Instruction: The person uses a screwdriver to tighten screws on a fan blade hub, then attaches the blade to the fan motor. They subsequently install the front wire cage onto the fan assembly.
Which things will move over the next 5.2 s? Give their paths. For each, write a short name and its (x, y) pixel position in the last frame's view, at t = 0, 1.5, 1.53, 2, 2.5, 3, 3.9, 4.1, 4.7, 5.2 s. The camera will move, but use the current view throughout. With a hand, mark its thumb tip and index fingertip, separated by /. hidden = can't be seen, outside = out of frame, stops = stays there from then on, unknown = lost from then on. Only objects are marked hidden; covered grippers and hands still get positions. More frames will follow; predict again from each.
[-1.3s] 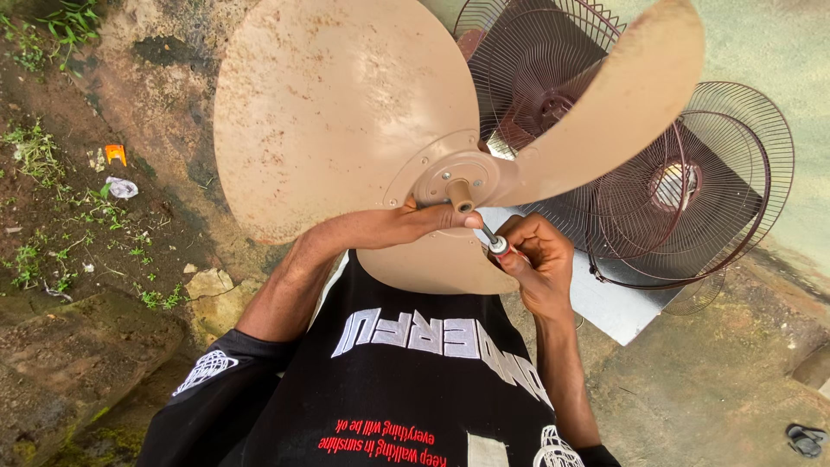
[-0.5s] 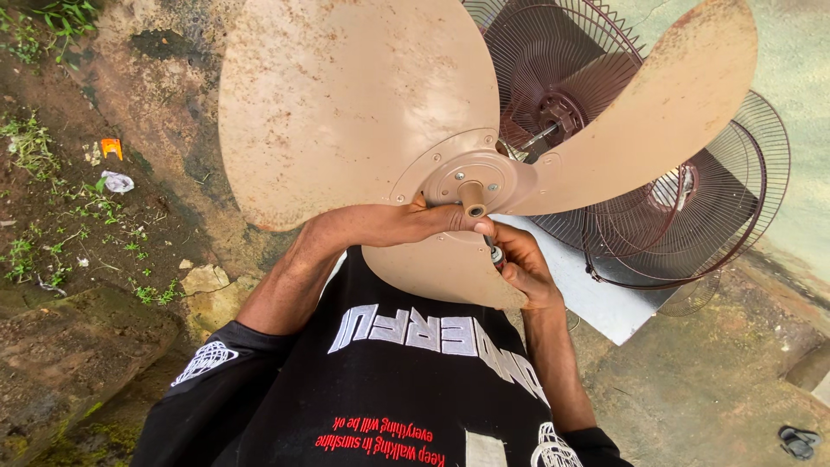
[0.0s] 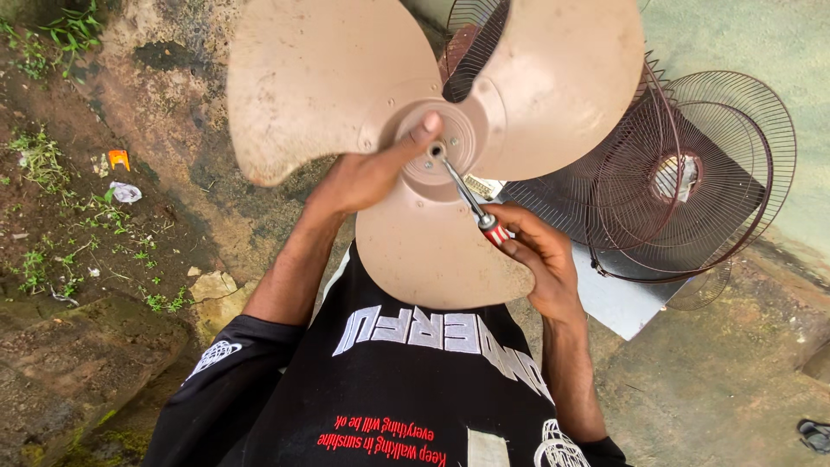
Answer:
beige three-blade fan propeller: (434, 147) (411, 137) (411, 137) (414, 137) (421, 145) (431, 152) (408, 141) (423, 154) (441, 167) (444, 165)
flag-pattern screwdriver: (486, 222) (497, 196) (500, 199) (496, 196) (507, 204) (507, 177) (597, 181) (675, 275) (698, 321) (677, 294)
small metal screw: (442, 158) (418, 138) (418, 137) (422, 136) (435, 143) hidden hidden hidden hidden hidden
left hand: (426, 137)/(421, 125) (403, 110)/(413, 120) (403, 110)/(412, 120) (406, 114)/(409, 133) (421, 131)/(423, 147) (416, 122)/(423, 138) (375, 118)/(402, 119) (381, 145)/(403, 135) (397, 142)/(413, 143) (424, 139)/(475, 154)
right hand: (496, 241)/(487, 209) (522, 202)/(529, 188) (520, 209)/(533, 191) (522, 211)/(519, 185) (514, 242)/(518, 188) (460, 182)/(464, 163) (506, 162)/(513, 143) (558, 221)/(576, 213) (580, 242)/(600, 226) (569, 211)/(579, 188)

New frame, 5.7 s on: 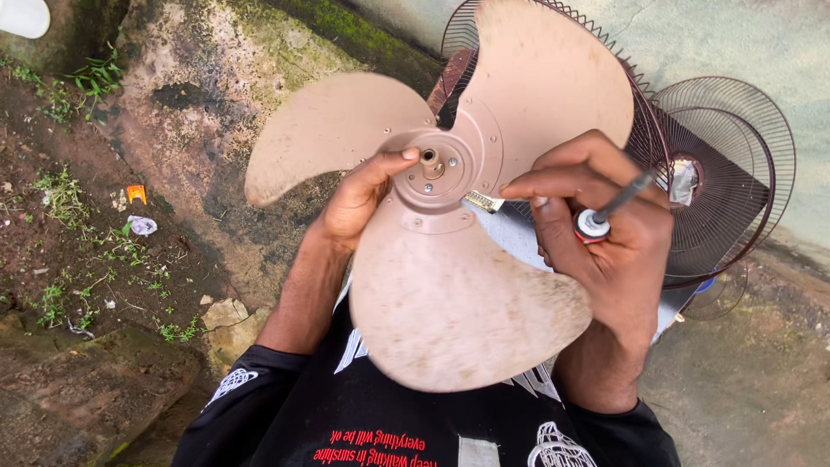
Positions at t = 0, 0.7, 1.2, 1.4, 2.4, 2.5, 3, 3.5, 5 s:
beige three-blade fan propeller: (432, 169) (424, 161) (424, 165) (422, 156) (370, 130) (374, 131) (402, 142) stops
flag-pattern screwdriver: (598, 221) (516, 187) (507, 200) (529, 203) (578, 146) (507, 167) (446, 189) stops
left hand: (406, 155)/(436, 147) (411, 146)/(415, 141) (410, 154)/(422, 143) (400, 143)/(414, 135) (345, 123)/(385, 117) (370, 132)/(397, 126) (405, 156)/(395, 133) (406, 157)/(388, 122) (410, 157)/(418, 150)
right hand: (532, 186)/(520, 186) (458, 195)/(473, 172) (469, 187)/(471, 174) (488, 183)/(485, 164) (568, 166)/(582, 107) (508, 204)/(518, 147) (466, 215)/(451, 173) (469, 220)/(456, 184) (448, 217)/(451, 182)

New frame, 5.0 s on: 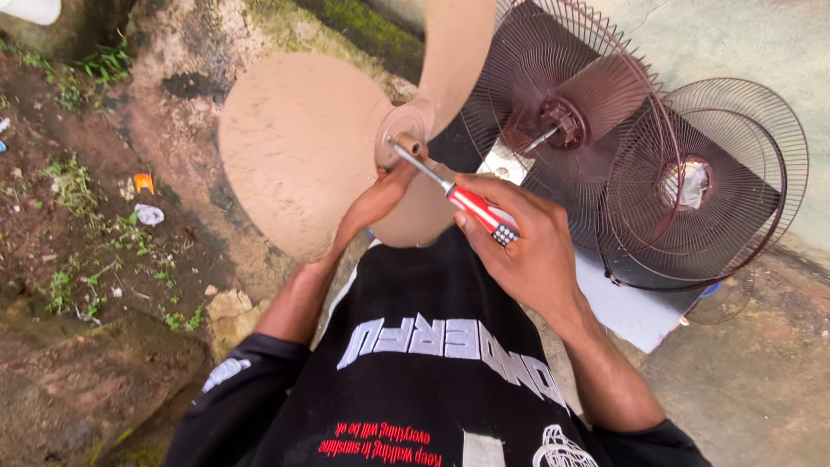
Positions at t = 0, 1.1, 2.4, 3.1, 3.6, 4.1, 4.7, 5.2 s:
beige three-blade fan propeller: (403, 140) (395, 150) (393, 162) (385, 145) (400, 147) (384, 138) (420, 157) (429, 163)
flag-pattern screwdriver: (454, 192) (465, 189) (462, 222) (478, 189) (545, 205) (647, 231) (493, 183) (496, 182)
left hand: (417, 155)/(424, 148) (417, 159)/(419, 155) (385, 155)/(387, 143) (378, 133)/(420, 137) (408, 151)/(458, 129) (372, 133)/(403, 130) (403, 158)/(417, 137) (407, 147)/(432, 148)
right hand: (458, 216)/(461, 181) (473, 215)/(474, 176) (484, 245)/(458, 214) (432, 179)/(435, 160) (461, 176)/(471, 174) (572, 180)/(579, 168) (448, 179)/(452, 166) (446, 182)/(455, 179)

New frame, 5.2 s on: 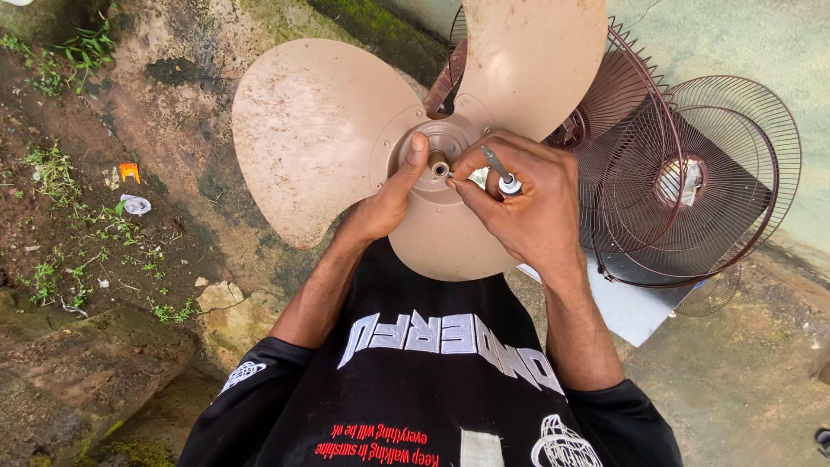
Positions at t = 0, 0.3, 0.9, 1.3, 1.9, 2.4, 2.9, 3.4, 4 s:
beige three-blade fan propeller: (436, 157) (439, 158) (444, 161) (446, 164) (442, 161) (445, 162) (450, 162) (451, 166) (456, 167)
flag-pattern screwdriver: (507, 180) (510, 178) (514, 184) (517, 197) (519, 191) (518, 197) (510, 209) (502, 205) (510, 213)
left hand: (415, 141)/(438, 141) (420, 137)/(442, 140) (431, 139)/(447, 143) (434, 144)/(445, 150) (435, 144)/(445, 134) (436, 143)/(448, 141) (444, 145)/(453, 135) (447, 150)/(453, 137) (449, 153)/(453, 144)

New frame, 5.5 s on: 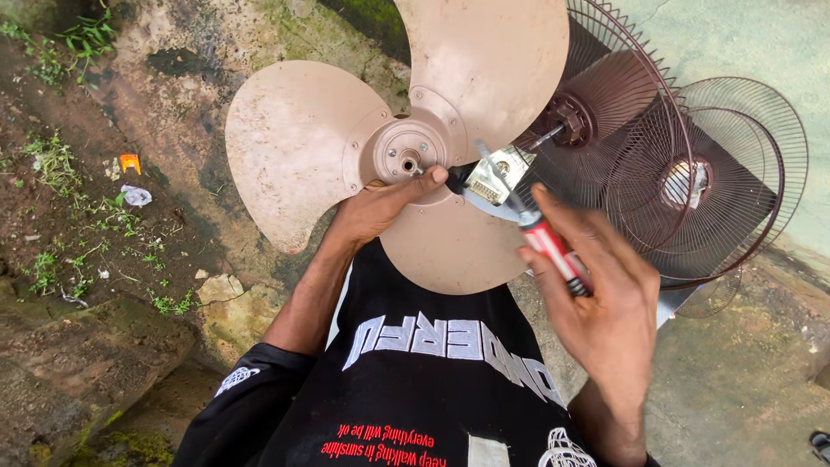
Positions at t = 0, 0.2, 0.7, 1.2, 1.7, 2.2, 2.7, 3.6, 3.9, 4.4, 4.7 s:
beige three-blade fan propeller: (407, 156) (403, 156) (407, 153) (409, 152) (425, 158) (424, 162) (427, 164) (425, 151) (422, 148) (412, 147) (415, 153)
flag-pattern screwdriver: (533, 223) (495, 241) (490, 239) (491, 238) (486, 250) (482, 251) (486, 247) (488, 242) (490, 238) (498, 223) (506, 225)
small metal screw: (419, 170) (417, 173) (421, 172) (425, 173) (441, 181) (440, 187) (439, 190) (434, 176) (428, 163) (427, 159) (428, 166)
left hand: (432, 177)/(436, 177) (421, 178)/(430, 178) (419, 177)/(431, 180) (421, 181)/(431, 178) (446, 176)/(453, 181) (446, 180)/(453, 183) (450, 181)/(456, 181) (439, 180)/(459, 175) (424, 183)/(435, 196) (408, 177)/(420, 179) (419, 181)/(430, 181)
right hand: (520, 250)/(542, 196) (494, 263)/(508, 229) (492, 261)/(503, 229) (493, 253)/(517, 233) (487, 274)/(500, 254) (492, 268)/(486, 252) (485, 260)/(499, 227) (487, 262)/(503, 230) (502, 264)/(515, 230) (510, 259)/(509, 231) (520, 242)/(542, 216)

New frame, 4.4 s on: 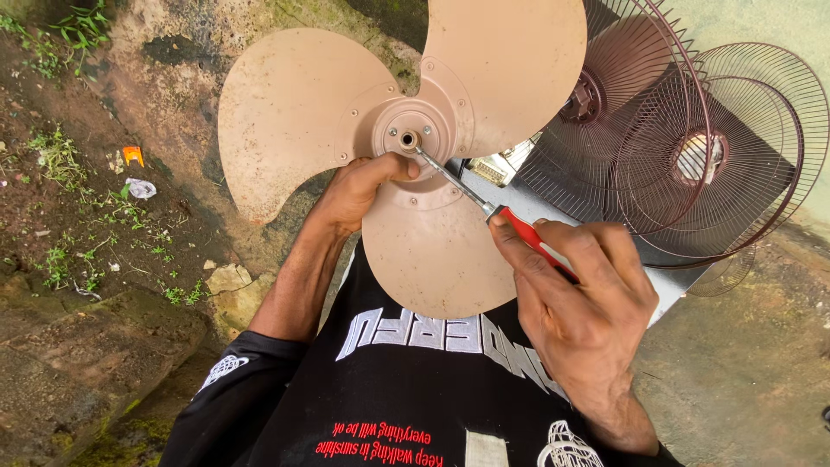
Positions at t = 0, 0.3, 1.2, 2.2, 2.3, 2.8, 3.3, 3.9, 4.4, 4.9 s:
beige three-blade fan propeller: (409, 136) (410, 142) (412, 147) (410, 148) (411, 147) (414, 149) (410, 151) (416, 151) (418, 150) (432, 167)
flag-pattern screwdriver: (495, 213) (505, 215) (515, 214) (527, 211) (527, 212) (523, 219) (511, 223) (519, 225) (513, 226) (514, 230)
small metal screw: (418, 149) (420, 156) (426, 159) (431, 162) (428, 160) (431, 159) (427, 160) (436, 163) (431, 164) (450, 191)
left hand: (405, 168)/(419, 169) (416, 171)/(429, 170) (413, 167)/(428, 171) (410, 175)/(422, 171) (408, 175)/(424, 170) (408, 173)/(423, 165) (412, 175)/(426, 173) (418, 175)/(428, 175) (423, 177)/(437, 175) (433, 195)/(455, 191)
right hand: (510, 250)/(506, 221) (520, 232)/(543, 203) (553, 225)/(557, 197) (556, 233)/(574, 208) (545, 234)/(571, 206) (542, 252)/(576, 223) (525, 262)/(549, 219) (534, 267)/(550, 216) (535, 247)/(543, 245) (539, 234)/(534, 234)

